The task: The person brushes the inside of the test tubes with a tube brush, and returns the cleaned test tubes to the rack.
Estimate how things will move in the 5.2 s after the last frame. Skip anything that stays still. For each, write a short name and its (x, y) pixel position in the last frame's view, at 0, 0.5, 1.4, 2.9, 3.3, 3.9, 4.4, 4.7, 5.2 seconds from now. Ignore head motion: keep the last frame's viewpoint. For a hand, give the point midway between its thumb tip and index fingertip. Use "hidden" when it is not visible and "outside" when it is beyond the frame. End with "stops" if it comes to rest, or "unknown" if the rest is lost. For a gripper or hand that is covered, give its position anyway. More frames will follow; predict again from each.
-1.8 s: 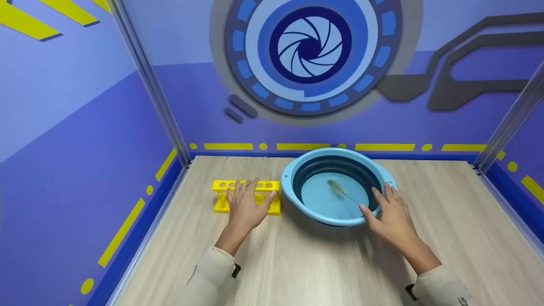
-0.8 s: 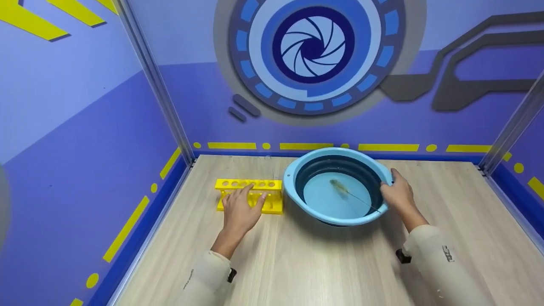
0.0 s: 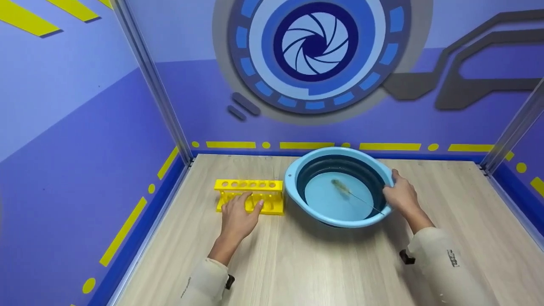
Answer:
light blue collapsible basin: (340, 187) (339, 190) (336, 208) (334, 215) stops
wire-handled tube brush: (352, 194) (352, 198) (349, 214) stops
left hand: (261, 199) (260, 199) (256, 201) (257, 206) (260, 205) (256, 206) (255, 208) (255, 209) (256, 212)
right hand: (395, 180) (395, 183) (392, 196) (389, 201) (389, 198) (397, 220) (384, 246) (384, 249) (389, 244)

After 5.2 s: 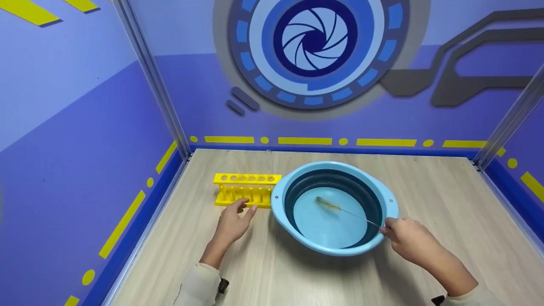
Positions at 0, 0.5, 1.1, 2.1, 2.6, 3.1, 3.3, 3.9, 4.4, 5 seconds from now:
wire-handled tube brush: (346, 212) (345, 203) (339, 201) (344, 201) (343, 200) (348, 203) (347, 204) (348, 204) (347, 208) (351, 205)
clear glass test tube: hidden (232, 175) (232, 175) (232, 175) (232, 175) (232, 175) (232, 175) (234, 174) (239, 169) (239, 162)
left hand: (256, 205) (254, 205) (253, 208) (257, 210) (253, 202) (239, 175) (241, 172) (246, 175) (246, 171) (247, 165)
right hand: (386, 236) (381, 214) (370, 213) (387, 217) (386, 216) (391, 216) (390, 215) (390, 216) (390, 219) (393, 220)

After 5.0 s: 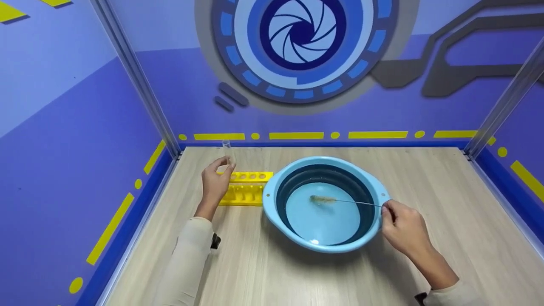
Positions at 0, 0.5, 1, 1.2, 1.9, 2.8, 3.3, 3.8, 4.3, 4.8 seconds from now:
wire-handled tube brush: (343, 201) (348, 200) (347, 202) (347, 201) (346, 194) (347, 183) (346, 184) stops
clear glass test tube: (229, 162) (227, 161) (227, 160) (226, 160) (232, 164) (268, 180) (270, 180) stops
left hand: (237, 164) (236, 164) (235, 161) (235, 161) (242, 170) (269, 184) (272, 184) stops
right hand: (385, 215) (386, 215) (391, 217) (392, 215) (393, 209) (400, 206) stops

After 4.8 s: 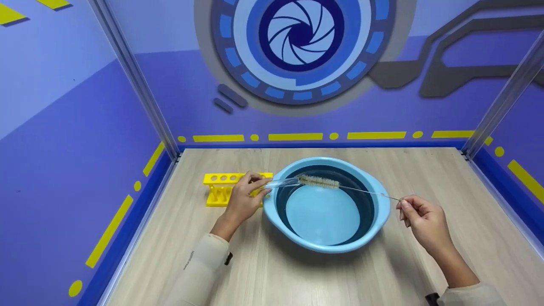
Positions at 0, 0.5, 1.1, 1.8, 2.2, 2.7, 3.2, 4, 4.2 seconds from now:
wire-handled tube brush: (347, 188) (345, 190) (347, 193) (345, 187) (343, 192) (337, 193) (333, 191) (331, 191) (328, 193)
clear glass test tube: (272, 184) (272, 182) (272, 186) (271, 185) (273, 188) (276, 190) (279, 188) (285, 187) (286, 188)
left hand: (274, 187) (274, 186) (276, 189) (273, 187) (277, 189) (282, 191) (283, 189) (289, 190) (291, 190)
right hand: (401, 207) (399, 211) (403, 212) (398, 203) (395, 206) (389, 208) (386, 207) (383, 207) (380, 208)

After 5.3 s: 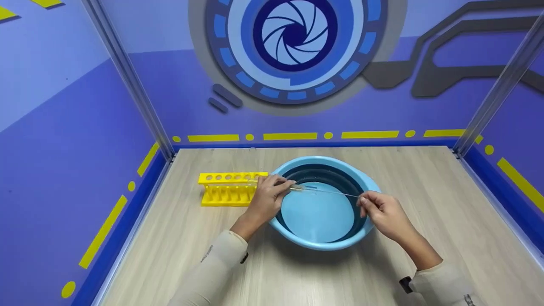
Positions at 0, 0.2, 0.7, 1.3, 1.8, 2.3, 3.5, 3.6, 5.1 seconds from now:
wire-handled tube brush: (312, 189) (309, 190) (304, 189) (301, 191) (299, 189) (300, 193) stops
left hand: (297, 188) (300, 189) (305, 190) (307, 192) (306, 191) (304, 194) (310, 198) stops
right hand: (361, 205) (359, 206) (351, 207) (344, 210) (343, 206) (344, 214) (348, 210) stops

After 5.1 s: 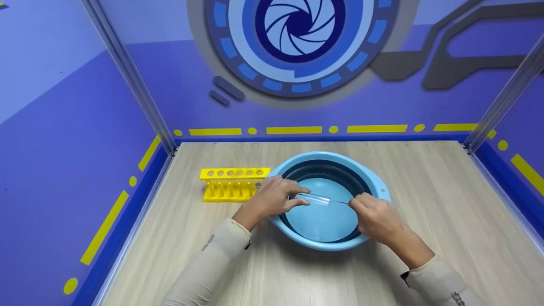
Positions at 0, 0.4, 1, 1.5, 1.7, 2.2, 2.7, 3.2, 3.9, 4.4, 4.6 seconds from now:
wire-handled tube brush: (303, 195) (305, 193) (305, 196) (309, 192) (308, 193) (303, 194) (318, 197) (318, 195) stops
clear glass test tube: (294, 193) (296, 192) (293, 191) (297, 188) (294, 187) (287, 188) (284, 191) (282, 187) stops
left hand: (315, 200) (315, 197) (310, 198) (311, 196) (308, 194) (303, 196) (299, 197) (296, 193) stops
right hand: (355, 207) (359, 205) (358, 209) (361, 212) (359, 214) (357, 211) (370, 210) (369, 215) (374, 210) (373, 208) (368, 209)

